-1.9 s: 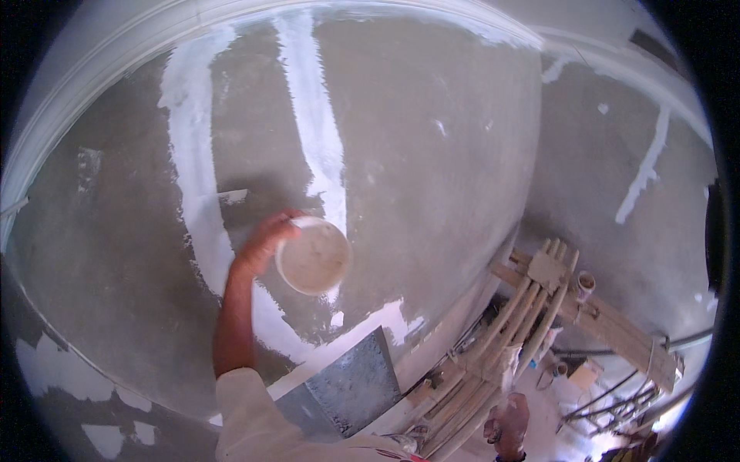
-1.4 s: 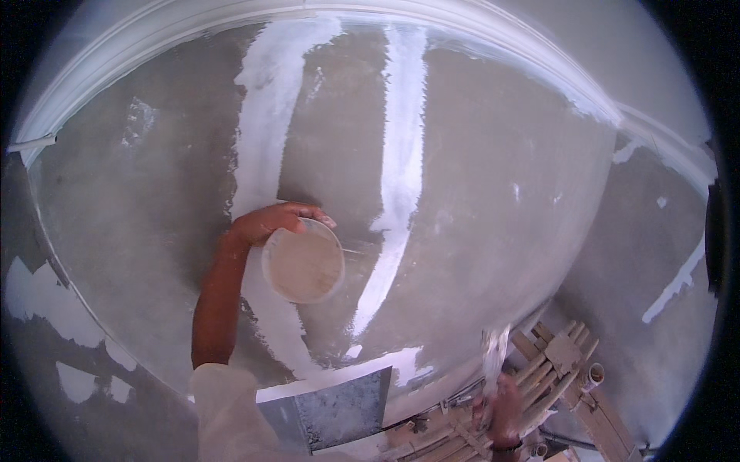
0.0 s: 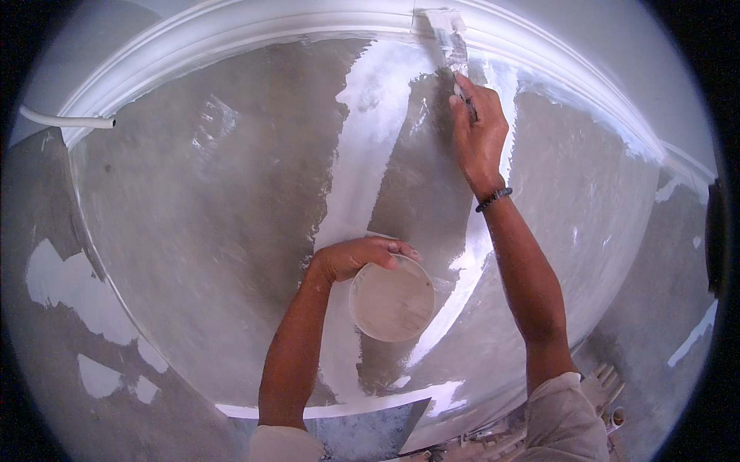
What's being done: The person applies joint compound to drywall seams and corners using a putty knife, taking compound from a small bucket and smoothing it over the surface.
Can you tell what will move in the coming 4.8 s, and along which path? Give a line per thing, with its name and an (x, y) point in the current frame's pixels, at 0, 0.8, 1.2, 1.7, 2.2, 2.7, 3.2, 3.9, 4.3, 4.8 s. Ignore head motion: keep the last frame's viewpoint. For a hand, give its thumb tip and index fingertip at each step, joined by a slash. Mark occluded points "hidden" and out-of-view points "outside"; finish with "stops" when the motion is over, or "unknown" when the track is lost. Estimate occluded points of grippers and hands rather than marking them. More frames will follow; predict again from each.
metal putty knife: (456, 60) (430, 51) (442, 68) (429, 41) (455, 47) (442, 60) (448, 57) (421, 42) (434, 47) (436, 43)
right hand: (458, 101)/(458, 78) (424, 90)/(428, 67) (446, 106)/(446, 82) (431, 81)/(432, 59) (455, 79)/(456, 56) (456, 82)/(450, 65) (461, 85)/(459, 67) (412, 82)/(419, 59) (443, 83)/(439, 64) (437, 77)/(439, 58)

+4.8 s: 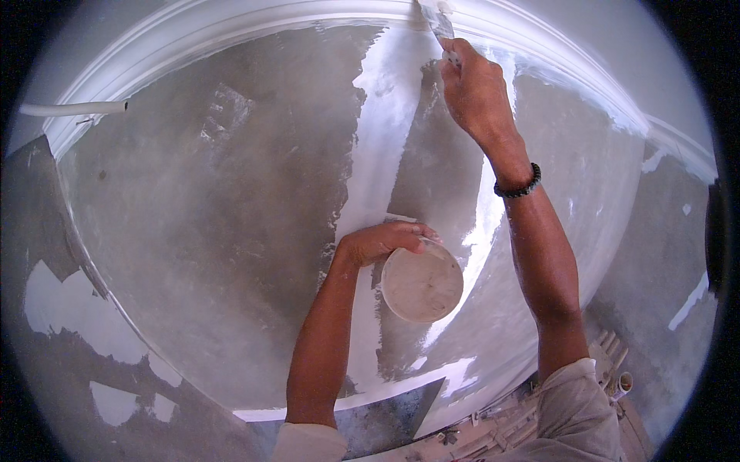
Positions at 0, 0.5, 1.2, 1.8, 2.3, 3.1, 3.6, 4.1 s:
small white bucket of joint compound: (422, 281) (421, 282) (423, 283) (423, 283) (423, 280) (423, 283) (396, 294) (378, 305)
metal putty knife: (444, 31) (456, 32) (433, 43) (436, 50) (452, 34) (483, 174) (452, 302) (460, 343)
left hand: (423, 250)/(436, 242) (423, 250)/(436, 241) (422, 252)/(436, 243) (424, 252)/(436, 243) (426, 250)/(439, 243) (417, 252)/(422, 246) (380, 250)/(375, 253) (364, 264)/(364, 266)
right hand: (446, 64)/(447, 45) (466, 60)/(464, 45) (431, 79)/(435, 58) (441, 83)/(440, 62) (454, 65)/(452, 45) (514, 195)/(491, 174) (481, 328)/(468, 310) (492, 358)/(473, 346)

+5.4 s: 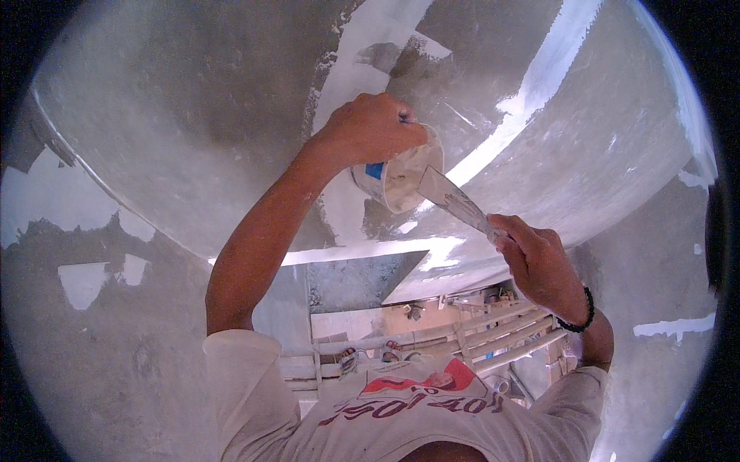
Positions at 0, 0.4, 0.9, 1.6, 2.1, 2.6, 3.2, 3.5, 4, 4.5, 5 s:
small white bucket of joint compound: (399, 171) (403, 174) (380, 161) (371, 158) (372, 158) (371, 155) (376, 156) stops
metal putty knife: (474, 216) (452, 221) (585, 110) hidden hidden hidden hidden hidden hidden hidden hidden
left hand: (417, 137)/(402, 127) (428, 134)/(407, 131) (387, 127)/(404, 113) (382, 123)/(403, 112) (381, 122)/(403, 110) (377, 121)/(398, 110) (380, 123)/(402, 112) stops
right hand: (503, 243)/(496, 221) (483, 242)/(473, 227) (604, 146)/(582, 114) unknown

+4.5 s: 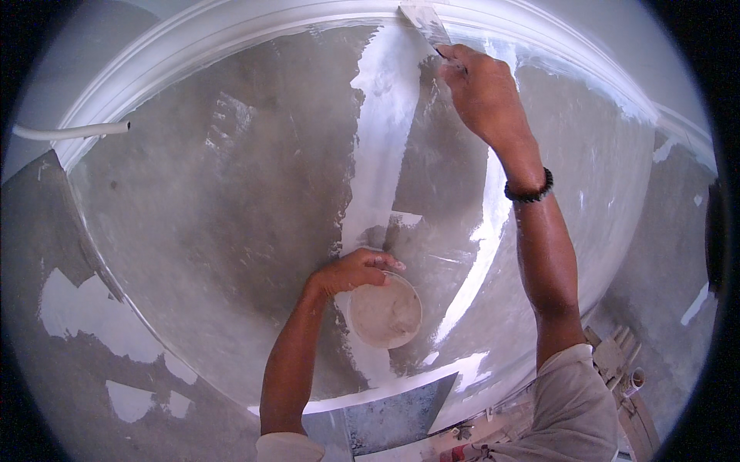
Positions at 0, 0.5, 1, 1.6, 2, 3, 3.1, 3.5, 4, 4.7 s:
metal putty knife: (438, 40) (439, 33) (440, 38) (466, 71) (422, 65) (328, 54) (344, 64) (352, 36) (316, 51) (352, 45)
left hand: (384, 285)/(400, 270) (384, 284)/(400, 268) (385, 284)/(401, 267) (386, 281)/(401, 267) (382, 283)/(397, 269) (385, 279)/(388, 260) (385, 280)/(390, 263) (389, 280)/(393, 263) (388, 277)/(380, 247) (390, 278)/(394, 264)
right hand: (447, 69)/(445, 52) (445, 64)/(444, 47) (449, 65)/(447, 50) (469, 72)/(461, 62) (429, 57)/(429, 51) (325, 46)/(349, 41) (339, 54)/(359, 47) (360, 19)/(381, 17) (314, 39)/(338, 33) (370, 27)/(385, 19)

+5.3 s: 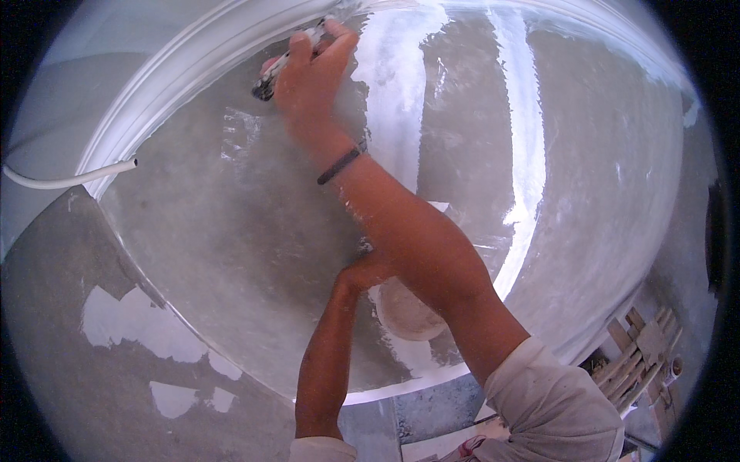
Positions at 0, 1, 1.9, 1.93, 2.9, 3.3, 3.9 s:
metal putty knife: (303, 49) (351, 55) (433, 43) (443, 42) (442, 14) (460, 4) (444, 8)
left hand: (422, 266)/(413, 234) (421, 272)/(424, 249) (417, 273)/(430, 258) stops
right hand: (306, 33)/(328, 22) (349, 41)/(366, 29) (430, 70)/(439, 51) (441, 65)/(450, 47) (453, 34)/(449, 16) (473, 19)/(467, 8) (454, 31)/(450, 17)

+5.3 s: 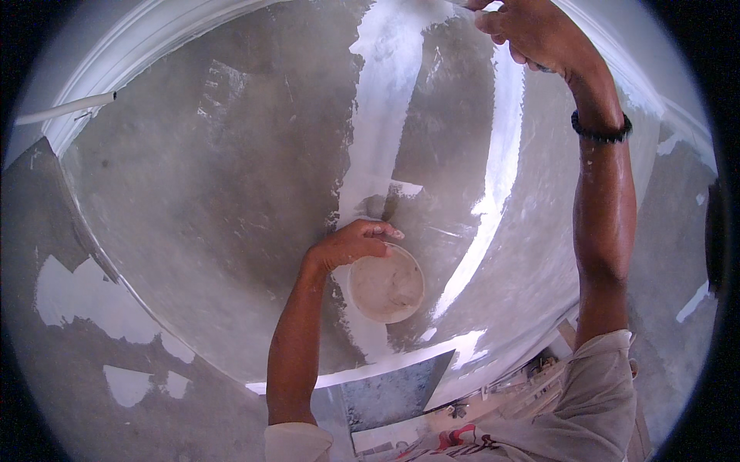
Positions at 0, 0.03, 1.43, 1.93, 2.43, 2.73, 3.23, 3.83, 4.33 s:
metal putty knife: (484, 8) (482, 9) (457, 21) (447, 62) (445, 48) (484, 44) (450, 21) outside (424, 3)
right hand: (487, 17)/(480, 12) (486, 17)/(481, 13) (462, 24)/(456, 17) (467, 58)/(441, 47) (464, 40)/(436, 33) (506, 40)/(482, 30) (443, 47)/(444, 32) (416, 29)/(424, 9) (417, 31)/(425, 11)

